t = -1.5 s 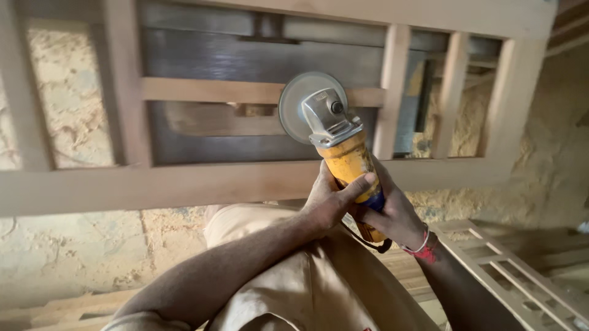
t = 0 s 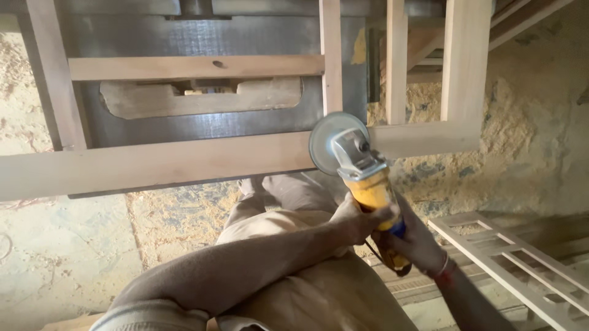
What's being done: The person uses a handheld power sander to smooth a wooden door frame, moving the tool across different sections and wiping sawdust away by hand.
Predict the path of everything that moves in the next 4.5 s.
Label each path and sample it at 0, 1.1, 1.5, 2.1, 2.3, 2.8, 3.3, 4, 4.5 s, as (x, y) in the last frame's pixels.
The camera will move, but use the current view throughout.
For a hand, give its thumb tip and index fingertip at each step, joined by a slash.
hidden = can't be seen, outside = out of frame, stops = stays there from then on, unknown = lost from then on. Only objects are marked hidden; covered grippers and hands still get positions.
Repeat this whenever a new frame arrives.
yellow handheld disc sander: (366, 187) (166, 138) (147, 137) (376, 145) (361, 82) (356, 109) (380, 175) (412, 29) (401, 119)
left hand: (397, 209)/(379, 193) (183, 161)/(186, 143) (169, 163)/(171, 142) (402, 172)/(375, 148) (393, 110)/(368, 96) (387, 130)/(369, 118) (409, 198)/(394, 181) (445, 48)/(427, 48) (435, 137)/(400, 121)
right hand: (382, 237)/(387, 190) (201, 196)/(198, 140) (185, 196)/(189, 152) (385, 200)/(396, 146) (380, 146)/(390, 92) (374, 164)/(381, 104) (395, 224)/(401, 173) (422, 84)/(434, 30) (413, 170)/(418, 114)

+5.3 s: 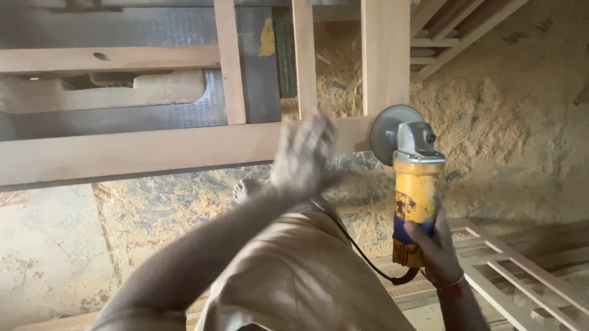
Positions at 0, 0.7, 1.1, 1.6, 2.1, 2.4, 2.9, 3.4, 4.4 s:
yellow handheld disc sander: (416, 180) (305, 167) (279, 106) (263, 35) (180, 17) (62, 4) outside outside (330, 28)
left hand: (346, 180)/(335, 125) (319, 199)/(316, 205) (298, 123)/(297, 122) (282, 48)/(286, 57) (189, 19)/(198, 28) outside/(87, 3) outside outside/(24, 33) (350, 39)/(338, 43)
right hand: (407, 226)/(420, 193) (314, 213)/(330, 165) (293, 158)/(306, 104) (276, 93)/(284, 33) (201, 72)/(201, 8) (100, 51)/(102, 8) outside (13, 75)/(20, 45) (342, 84)/(350, 27)

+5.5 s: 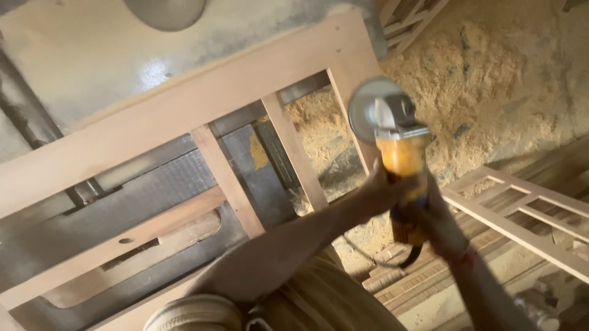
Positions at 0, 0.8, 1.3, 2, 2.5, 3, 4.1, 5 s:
yellow handheld disc sander: (401, 154) (293, 102) (170, 167) outside outside outside (261, 275) (390, 127)
left hand: (421, 180)/(399, 162) (302, 115)/(292, 109) (178, 178)/(185, 165) outside outside outside (278, 299)/(275, 264) (408, 136)/(384, 133)
right hand: (403, 202)/(407, 164) (298, 154)/(316, 109) (182, 218)/(194, 163) outside outside outside (295, 323)/(284, 262) (402, 170)/(403, 134)

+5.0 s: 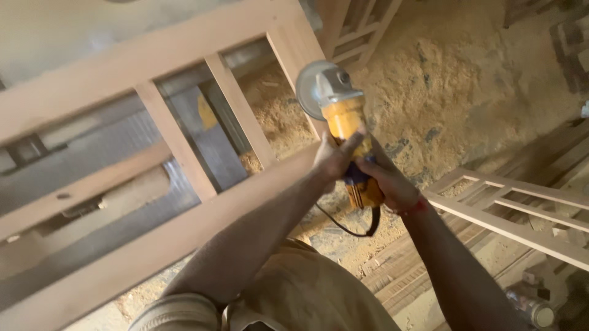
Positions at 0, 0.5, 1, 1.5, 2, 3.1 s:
yellow handheld disc sander: (346, 124) (340, 74) (357, 172) (283, 200) (179, 273) outside
left hand: (361, 129)/(345, 131) (356, 79)/(340, 91) (377, 182)/(363, 178) (299, 213)/(290, 199) (186, 291)/(192, 265) outside
right hand: (358, 159)/(359, 129) (352, 110)/(353, 84) (366, 209)/(369, 180) (303, 241)/(302, 203) (207, 311)/(198, 262) outside

